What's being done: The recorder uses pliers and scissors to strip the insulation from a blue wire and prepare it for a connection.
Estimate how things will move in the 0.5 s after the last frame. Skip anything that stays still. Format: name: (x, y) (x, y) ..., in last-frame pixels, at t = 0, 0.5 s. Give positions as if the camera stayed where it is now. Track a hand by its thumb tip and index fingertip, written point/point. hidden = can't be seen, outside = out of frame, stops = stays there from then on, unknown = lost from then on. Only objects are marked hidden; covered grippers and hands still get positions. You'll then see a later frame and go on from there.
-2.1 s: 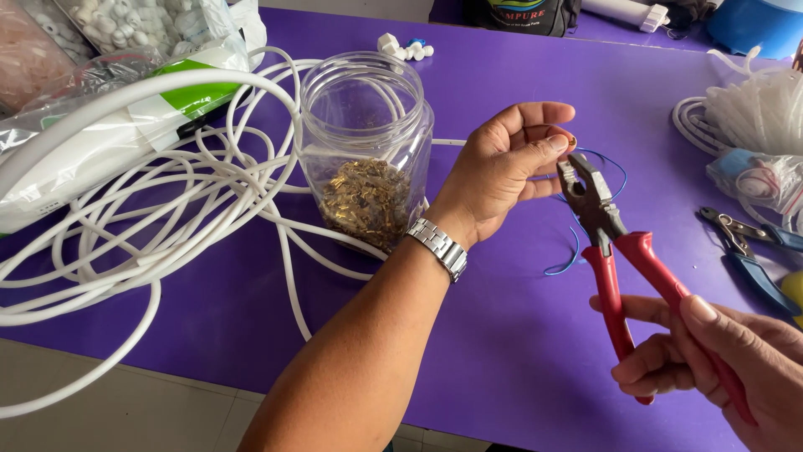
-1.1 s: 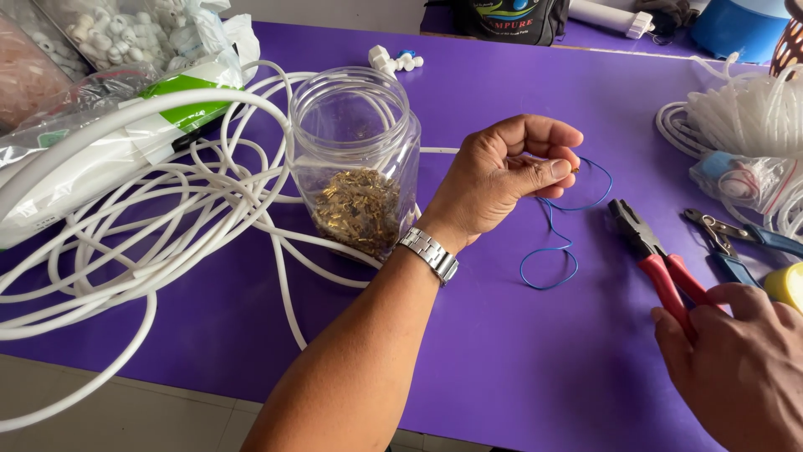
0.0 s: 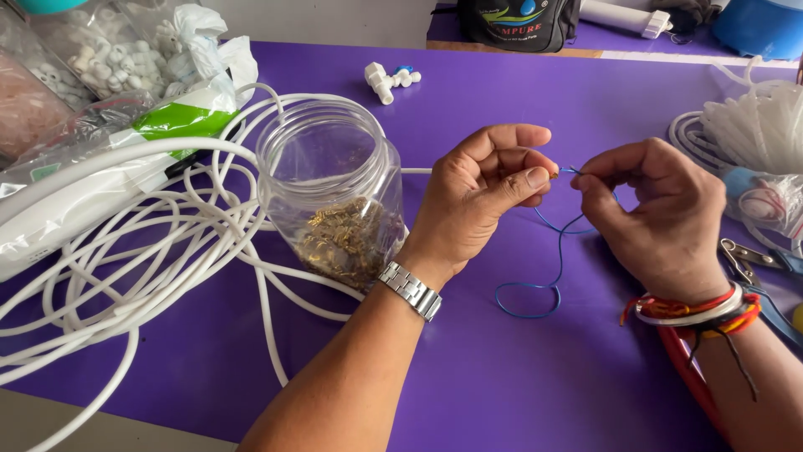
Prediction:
thin blue wire: (561, 234) (583, 235)

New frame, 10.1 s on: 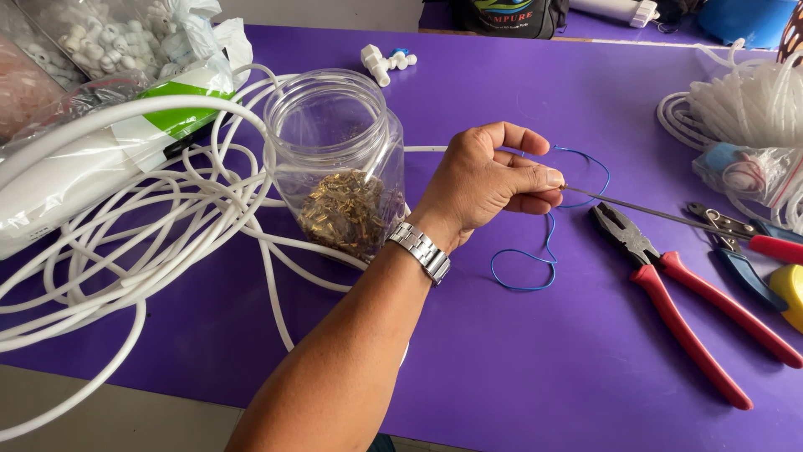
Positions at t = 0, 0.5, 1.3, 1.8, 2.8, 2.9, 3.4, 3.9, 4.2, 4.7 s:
small brass terminal: (563, 186) (568, 178) (568, 174) (579, 172) (574, 161) (575, 161) (578, 159) (563, 163) (537, 157) (529, 152)
left hand: (555, 173)/(543, 151) (558, 168)/(555, 129) (559, 157)/(552, 129) (571, 168)/(562, 133) (568, 165)/(558, 141) (568, 163)/(559, 142) (568, 156)/(556, 136) (557, 155)/(547, 136) (532, 152)/(523, 135) (524, 145)/(516, 130)

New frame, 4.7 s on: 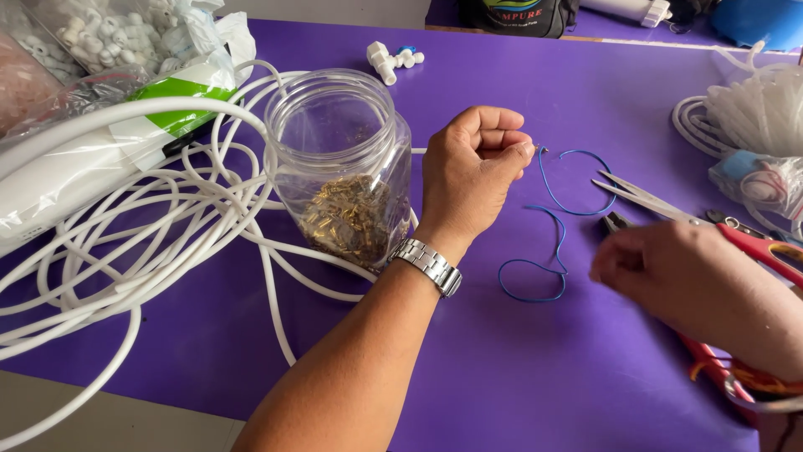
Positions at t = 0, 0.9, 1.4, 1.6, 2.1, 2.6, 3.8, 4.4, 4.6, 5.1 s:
thin blue wire: (561, 223) (577, 227) (576, 229) (578, 230) (578, 231) (584, 234) (585, 238) (583, 237) stops
small brass terminal: (534, 149) (548, 160) (553, 162) (555, 164) (557, 165) (562, 167) (564, 169) stops
left hand: (529, 143)/(521, 126) (540, 149)/(535, 131) (547, 154)/(540, 135) (552, 155)/(545, 136) (553, 156)/(546, 138) (557, 156)/(549, 141) stops
right hand: (601, 284)/(607, 278) (585, 173)/(592, 174) (576, 181)/(591, 176) (578, 180)/(594, 177) (575, 178)/(585, 167) (577, 178)/(591, 176) (584, 186)/(592, 176) (583, 180)/(595, 175) (582, 177)/(591, 169) (574, 181)/(584, 170)

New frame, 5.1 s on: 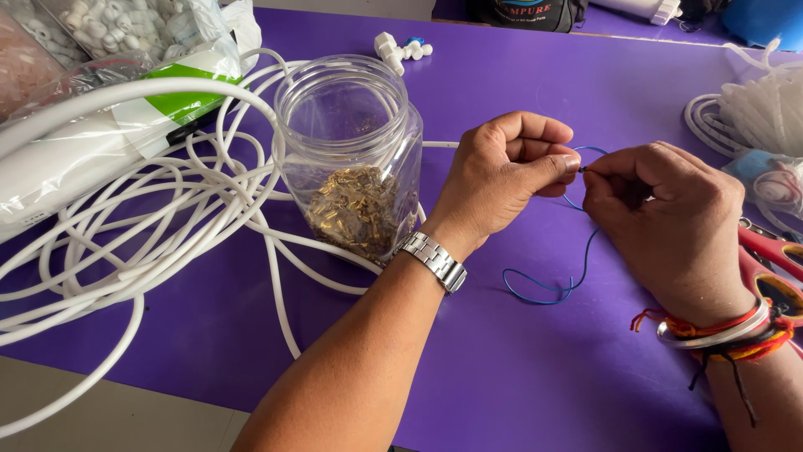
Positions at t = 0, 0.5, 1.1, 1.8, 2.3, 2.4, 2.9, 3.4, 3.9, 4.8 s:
red-handled pliers: hidden hidden hidden hidden (682, 274) (682, 274) (685, 277) (675, 258) (612, 248) (613, 243)
thin blue wire: (593, 234) (593, 235) (597, 235) (582, 222) (576, 214) (577, 214) (578, 217) (574, 214) (577, 223) (574, 217)
small brass terminal: (581, 168) (583, 170) (585, 170) (566, 161) hidden hidden hidden hidden hidden hidden
left hand: (573, 156)/(567, 139) (575, 161)/(570, 139) (575, 159)/(569, 129) (564, 157)/(547, 118) (550, 155)/(530, 121) (552, 156)/(531, 123) (551, 149)/(529, 122) (550, 145)/(524, 119) (552, 141)/(520, 123) (547, 136)/(507, 122)
right hand: (587, 179)/(599, 169) (588, 179)/(603, 174) (597, 178)/(609, 172) (586, 187)/(597, 156) (701, 357)/(746, 304) (683, 356)/(734, 315) (712, 358)/(746, 351) (735, 373)/(693, 351) (662, 315)/(631, 318) (630, 312)/(648, 339)

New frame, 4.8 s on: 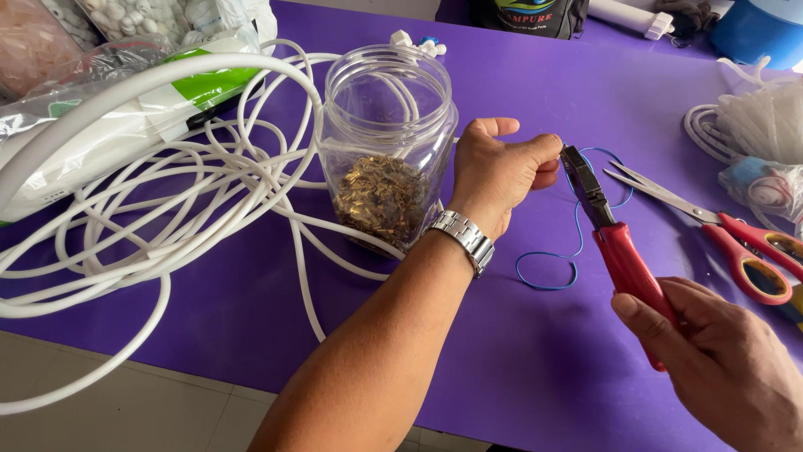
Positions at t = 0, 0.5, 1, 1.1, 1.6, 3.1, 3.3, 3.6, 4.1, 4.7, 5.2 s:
red-handled pliers: (612, 242) (613, 244) (606, 247) (608, 247) (603, 243) (625, 236) (617, 236) (614, 249) (606, 262) (615, 253) (616, 245)
thin blue wire: (577, 216) (581, 217) (576, 222) (577, 222) (568, 219) (560, 211) (564, 210) (571, 216) (566, 231) (572, 215) (567, 214)
left hand: (555, 138)/(516, 124) (556, 142)/(518, 125) (554, 148)/(521, 126) (555, 150)/(523, 128) (552, 149)/(517, 125) (571, 153)/(561, 82) (568, 148)/(548, 86) (568, 148)/(539, 104) (566, 151)/(540, 93) (566, 147)/(531, 95) (567, 155)/(536, 93)
right hand: (628, 307)/(643, 333) (631, 310)/(641, 330) (622, 311)/(636, 335) (622, 309)/(633, 335) (639, 310)/(631, 322) (709, 279)/(658, 304) (693, 294)/(643, 308) (655, 316)/(626, 318) (677, 319)/(638, 322) (685, 303)/(635, 320) (688, 291)/(632, 315)

